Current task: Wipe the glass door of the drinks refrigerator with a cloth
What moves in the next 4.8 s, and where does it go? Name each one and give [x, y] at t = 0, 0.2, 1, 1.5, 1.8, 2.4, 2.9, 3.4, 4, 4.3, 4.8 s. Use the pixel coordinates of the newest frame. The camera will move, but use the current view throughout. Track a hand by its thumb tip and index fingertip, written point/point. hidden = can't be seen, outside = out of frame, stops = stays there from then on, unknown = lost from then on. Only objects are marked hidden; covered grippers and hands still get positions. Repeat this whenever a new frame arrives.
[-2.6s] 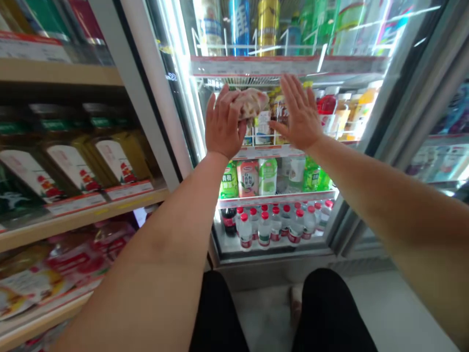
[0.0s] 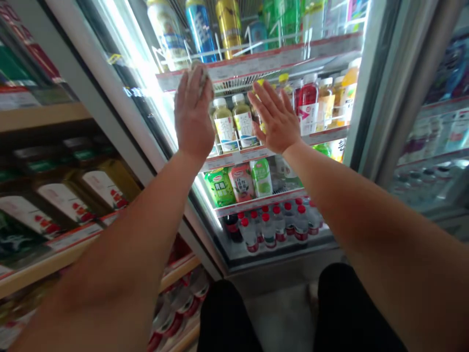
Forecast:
crumpled beige cloth: [200, 84] [245, 126] [221, 120] [221, 135] [221, 104] [215, 134] [245, 144] [217, 136] [217, 109] [233, 161] [246, 142]
left hand: [206, 107]/[214, 83] [242, 140]/[259, 128] [224, 141]/[236, 125] [221, 147]/[234, 133] [227, 129]/[240, 111] [217, 148]/[227, 133] [242, 157]/[260, 148] [215, 152]/[230, 139] [218, 134]/[230, 120] [231, 173]/[248, 167] [243, 156]/[258, 148]
right hand: [254, 124]/[246, 94] [257, 119]/[245, 94] [260, 118]/[247, 94] stops

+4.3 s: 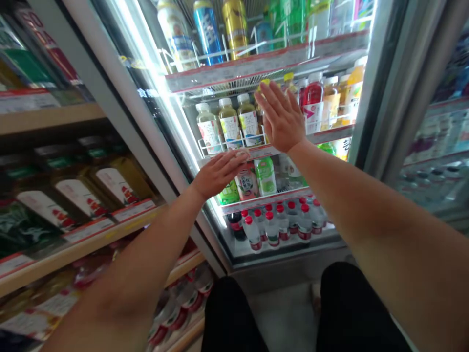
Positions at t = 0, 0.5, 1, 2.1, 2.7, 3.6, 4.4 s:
crumpled beige cloth: [239, 158] [251, 140] [223, 127] [202, 85] [250, 116] [231, 95] [232, 88]
left hand: [236, 170]/[253, 165] [248, 154]/[264, 146] [222, 145]/[235, 131] [215, 113]/[222, 90] [248, 133]/[264, 123] [234, 124]/[248, 105] [240, 119]/[252, 95]
right hand: [267, 117]/[254, 93] [266, 116]/[253, 94] [267, 116]/[254, 94] [267, 118]/[254, 94] [266, 116]/[254, 94] [277, 78]/[271, 44] [280, 85]/[274, 54]

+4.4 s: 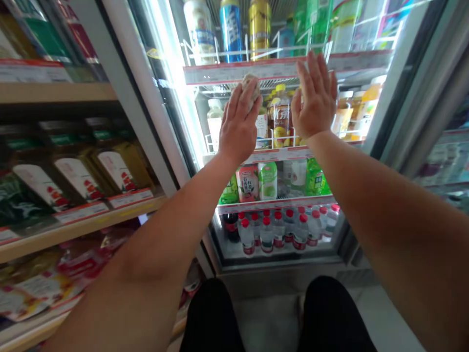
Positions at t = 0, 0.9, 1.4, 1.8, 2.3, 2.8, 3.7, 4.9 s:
crumpled beige cloth: [250, 89] [242, 92] [224, 84] [273, 98] [207, 87] [269, 97] [293, 89] [343, 51]
left hand: [253, 120]/[269, 98] [251, 124]/[259, 103] [235, 111]/[240, 86] [274, 129]/[288, 107] [231, 112]/[222, 80] [273, 129]/[287, 105] [250, 100]/[253, 61] [251, 103]/[255, 61]
right hand: [298, 92]/[296, 62] [299, 94]/[295, 63] [298, 94]/[296, 64] [299, 94]/[296, 64] [300, 94]/[296, 63] [298, 91]/[296, 64] [295, 97]/[292, 68] [332, 62]/[349, 38]

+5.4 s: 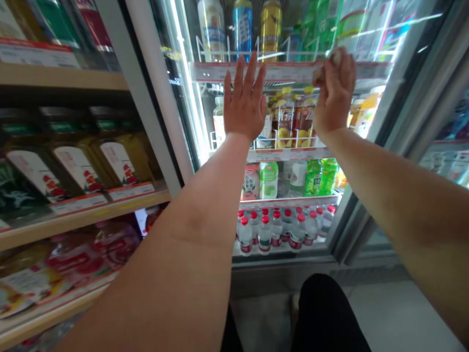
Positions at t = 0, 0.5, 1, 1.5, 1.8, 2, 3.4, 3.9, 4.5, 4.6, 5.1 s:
crumpled beige cloth: [328, 68] [284, 85] [363, 99] [283, 96] [354, 71] hidden [322, 70] [299, 72] [351, 96] [366, 94] [278, 131]
right hand: [326, 84]/[322, 64] [290, 99]/[285, 64] [358, 108]/[373, 77] [288, 105]/[279, 79] [348, 89]/[360, 53] unknown

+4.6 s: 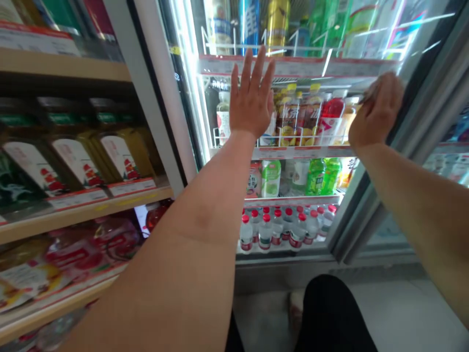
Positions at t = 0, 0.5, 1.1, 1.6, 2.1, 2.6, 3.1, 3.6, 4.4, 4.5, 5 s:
crumpled beige cloth: [374, 92] [283, 128] [318, 101] [334, 93] [286, 106] [336, 90] [303, 100] [299, 107] [312, 98] [311, 97] [279, 91]
left hand: [269, 96]/[276, 59] [266, 94]/[274, 60] [269, 96]/[276, 59] [264, 97]/[274, 61] [266, 94]/[274, 61] [263, 96]/[274, 60] [264, 96]/[274, 61] [264, 95]/[274, 61] [266, 96]/[274, 62] [271, 97]/[277, 63] [272, 96]/[277, 70]
right hand: [363, 102]/[378, 71] [286, 137]/[272, 120] [323, 114]/[324, 85] [332, 107]/[330, 78] [294, 115]/[281, 92] [331, 102]/[335, 76] [307, 115]/[300, 92] [303, 117]/[298, 93] [314, 107]/[316, 78] [312, 104]/[313, 78] [275, 102]/[291, 47]

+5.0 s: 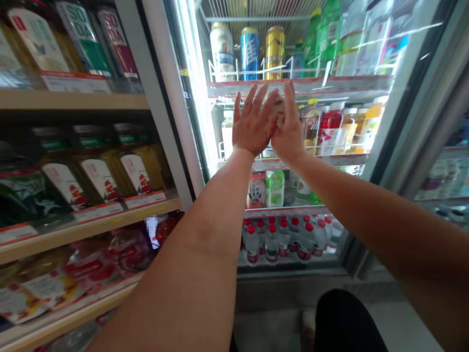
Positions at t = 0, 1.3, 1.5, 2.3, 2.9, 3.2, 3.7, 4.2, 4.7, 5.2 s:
crumpled beige cloth: [278, 110] [290, 101] [304, 111] [304, 105] [310, 102] [277, 77] [279, 75] [259, 82] [306, 106] [255, 104]
left hand: [272, 115]/[275, 92] [287, 122]/[302, 112] [301, 122]/[315, 100] [305, 133]/[316, 115] [302, 119]/[317, 107] [275, 103]/[290, 86] [278, 97]/[291, 83] [259, 101]/[271, 83] [295, 119]/[311, 106] [252, 123]/[268, 105]
right hand: [275, 120]/[286, 75] [315, 122]/[318, 98] [315, 122]/[317, 98] [314, 121]/[317, 98] [314, 122]/[318, 99] [315, 123]/[318, 98] [305, 129]/[305, 104] stops

